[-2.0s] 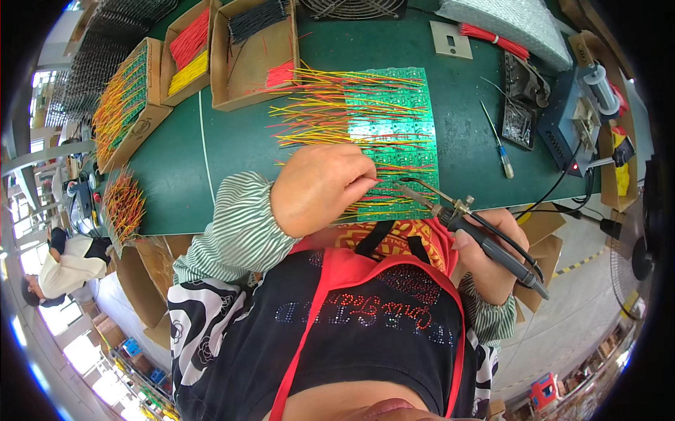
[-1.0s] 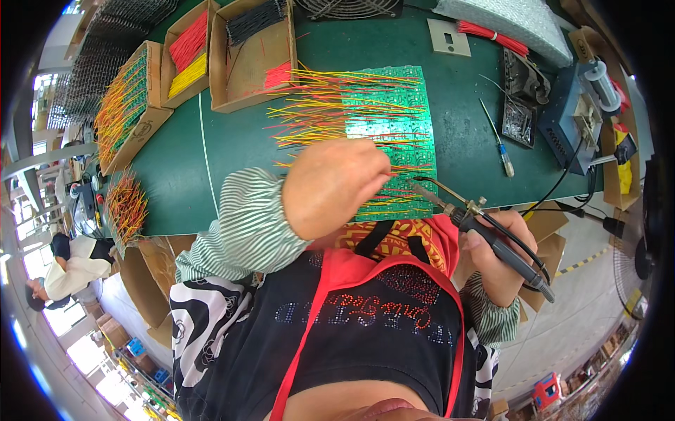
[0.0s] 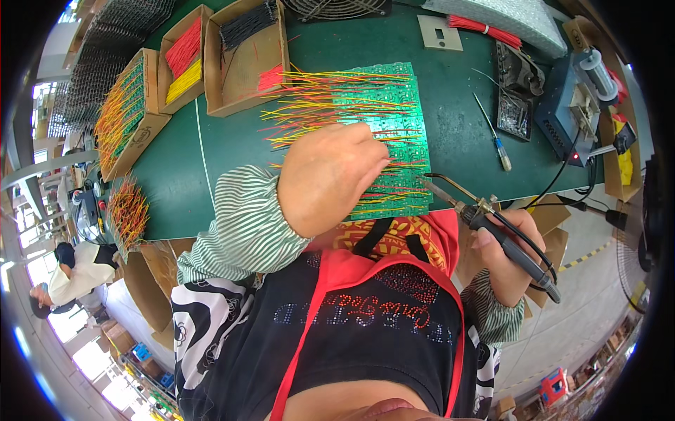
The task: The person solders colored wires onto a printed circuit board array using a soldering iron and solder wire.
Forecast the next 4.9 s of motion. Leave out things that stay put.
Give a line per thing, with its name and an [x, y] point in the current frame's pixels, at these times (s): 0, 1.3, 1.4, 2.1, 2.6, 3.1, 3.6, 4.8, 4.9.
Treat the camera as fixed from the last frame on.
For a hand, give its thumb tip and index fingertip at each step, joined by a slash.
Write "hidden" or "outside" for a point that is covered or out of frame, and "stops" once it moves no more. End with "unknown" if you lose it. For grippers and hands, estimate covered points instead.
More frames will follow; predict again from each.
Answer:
soldering iron with solder feeder: [490, 229] [479, 255] [464, 262] [442, 255] [457, 260] [461, 257] [471, 260] [491, 246] [491, 244]
small bunch of red wires: [390, 160] [382, 177] [368, 203] [359, 207] [354, 197] [380, 204] [375, 194] hidden hidden
left hand: [378, 166]/[374, 159] [372, 185]/[366, 179] [357, 207]/[351, 200] [350, 210]/[342, 206] [348, 205]/[341, 202] [373, 207]/[366, 202] [367, 201]/[361, 197] [379, 203]/[372, 198] [369, 200]/[362, 195]
right hand: [478, 233]/[489, 222] [465, 260]/[479, 248] [451, 264]/[467, 253] [425, 258]/[438, 245] [439, 266]/[454, 250] [443, 258]/[458, 247] [456, 261]/[470, 250] [476, 250]/[489, 239] [478, 249]/[490, 237]

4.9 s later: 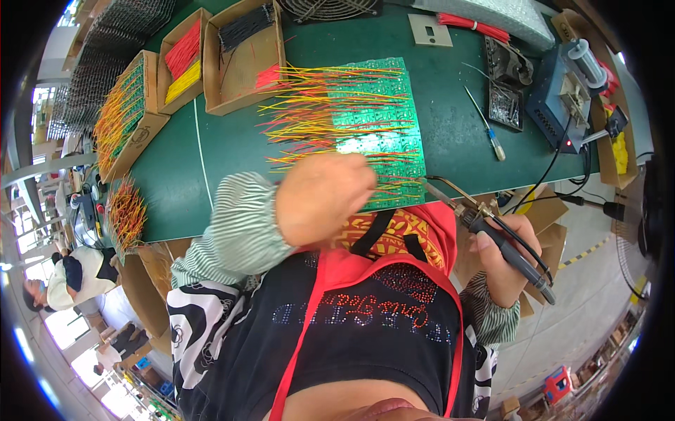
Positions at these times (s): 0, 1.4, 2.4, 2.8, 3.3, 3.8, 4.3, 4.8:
soldering iron with solder feeder: [489, 233] [494, 226] [488, 249] [487, 247] [497, 241] [501, 200] [504, 173] [512, 173]
short red wire: hidden [272, 67] [415, 192] [416, 191] [415, 190] hidden hidden hidden
left hand: [365, 193]/[358, 188] [267, 68]/[263, 69] [406, 195]/[400, 188] [407, 194]/[400, 189] [405, 194]/[400, 188] [266, 85]/[261, 84] [298, 52]/[298, 51] [331, 81]/[331, 70]
right hand: [476, 238]/[488, 227] [486, 230]/[496, 221] [474, 252]/[486, 240] [471, 250]/[482, 238] [486, 244]/[496, 234] [494, 204]/[505, 194] [499, 176]/[507, 167] [511, 176]/[515, 170]

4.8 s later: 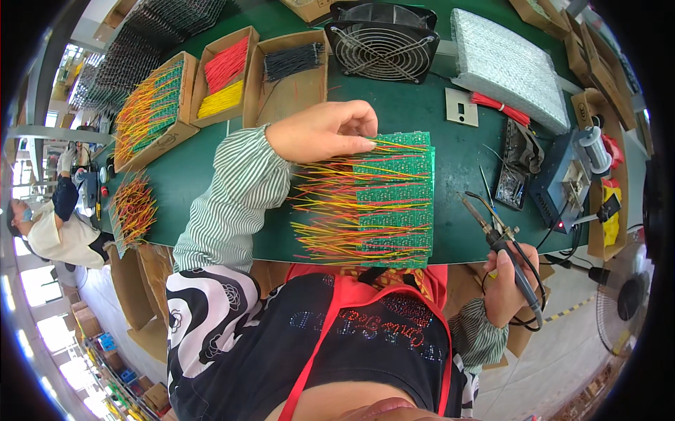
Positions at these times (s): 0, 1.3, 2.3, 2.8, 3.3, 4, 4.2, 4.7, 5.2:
soldering iron with solder feeder: [504, 250] [506, 237] [500, 225] [498, 223] [497, 229] [481, 227] [467, 227] [456, 218] [444, 209]
green circuit board panel with wires: [390, 198] [120, 222] [124, 212] stops
bunch of black wires: hidden hidden [312, 57] [312, 58] [310, 57] [354, 136] [356, 157] stops
left hand: [370, 148]/[371, 135] [122, 239]/[119, 243] [300, 70]/[300, 66] [291, 65]/[295, 65] [290, 78]/[288, 77] [355, 139]/[353, 134] [363, 167]/[359, 156] [364, 171]/[360, 162] [366, 172]/[361, 164]
right hand: [503, 253]/[508, 248] [511, 242]/[510, 235] [497, 226]/[504, 218] [495, 224]/[501, 217] [494, 231]/[501, 223] [472, 226]/[481, 217] [455, 224]/[465, 216] unknown

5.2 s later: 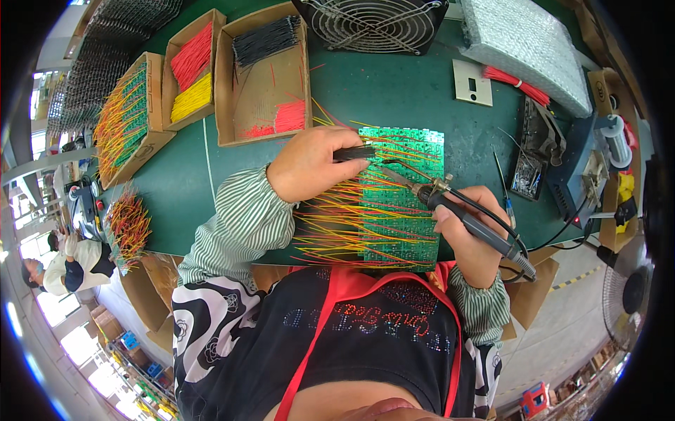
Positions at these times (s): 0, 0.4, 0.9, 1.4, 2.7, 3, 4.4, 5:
soldering iron with solder feeder: [456, 212] [462, 214] [476, 224] [475, 221] [473, 219] [481, 220] [494, 223] [505, 231]
bunch of black wires: [353, 153] [354, 154] [311, 111] [377, 156] [376, 154] [376, 154] [400, 154] [423, 155]
left hand: [363, 167]/[357, 155] [364, 167]/[356, 155] [328, 124]/[323, 113] [384, 164]/[376, 154] [382, 165]/[373, 152] [381, 164]/[372, 151] [402, 164]/[394, 154] [417, 161]/[413, 147]
right hand: [438, 211]/[448, 200] [445, 214]/[456, 204] [459, 222]/[468, 212] [457, 215]/[465, 206] [455, 216]/[465, 205] [470, 219]/[479, 208] [480, 220]/[489, 211] [494, 226]/[502, 218]

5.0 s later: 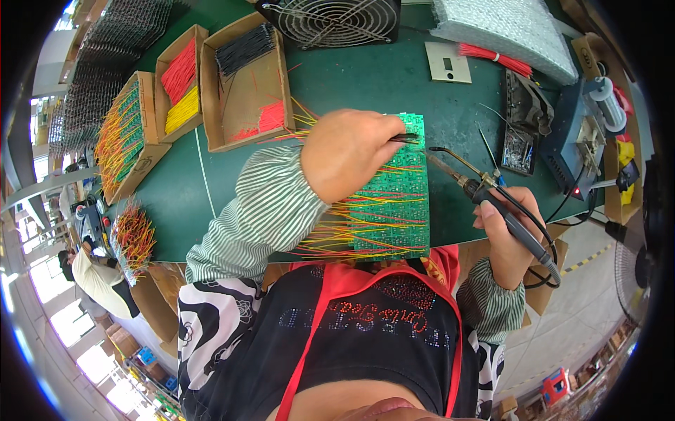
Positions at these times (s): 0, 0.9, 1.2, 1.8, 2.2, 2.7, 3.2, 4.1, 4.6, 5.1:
soldering iron with solder feeder: [497, 207] [491, 201] [493, 202] [477, 227] [448, 224] [445, 221] [458, 229] [461, 224] [473, 231] [475, 238]
bunch of black wires: [402, 138] [398, 137] [398, 138] [319, 131] [337, 173] [337, 174] [293, 137] [360, 173] [293, 122] [382, 173]
left hand: [396, 144]/[391, 132] [403, 147]/[394, 135] [403, 148]/[394, 135] [331, 144]/[323, 136] [345, 181]/[336, 173] [344, 183]/[337, 175] [307, 145]/[303, 139] [367, 181]/[359, 171] [312, 133]/[308, 127] [388, 191]/[386, 183]
right hand: [484, 203]/[493, 194] [477, 199]/[486, 189] [479, 201]/[488, 192] [465, 228]/[476, 217] [429, 226]/[439, 214] [425, 223]/[435, 211] [441, 230]/[451, 220] [445, 226]/[456, 215] [458, 235]/[469, 223] [463, 243]/[472, 231]

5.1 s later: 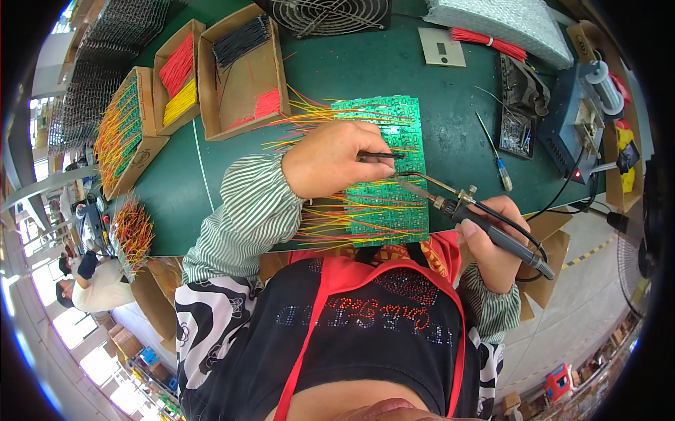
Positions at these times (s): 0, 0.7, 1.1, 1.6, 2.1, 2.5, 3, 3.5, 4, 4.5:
soldering iron with solder feeder: [476, 220] [475, 222] [477, 220] [486, 211] [489, 207] [495, 204] [497, 201] stops
bunch of black wires: [378, 156] [378, 168] [377, 169] [369, 162] [372, 160] [371, 154] [385, 160] [375, 155] [358, 152] [350, 151]
left hand: [384, 174]/[383, 167] [383, 189]/[380, 180] [379, 191]/[380, 182] [375, 184]/[372, 174] [382, 180]/[379, 171] [378, 172]/[378, 163] [391, 177]/[391, 160] [380, 167]/[380, 156] [367, 164]/[368, 151] [360, 163]/[361, 154]
right hand: [463, 225]/[472, 213] [462, 226]/[470, 216] [469, 222]/[473, 213] [482, 211]/[484, 200] [485, 208]/[487, 196] [490, 204]/[492, 194] [495, 202]/[496, 193] [497, 201]/[498, 193] [497, 199]/[498, 194] [502, 197]/[502, 191]

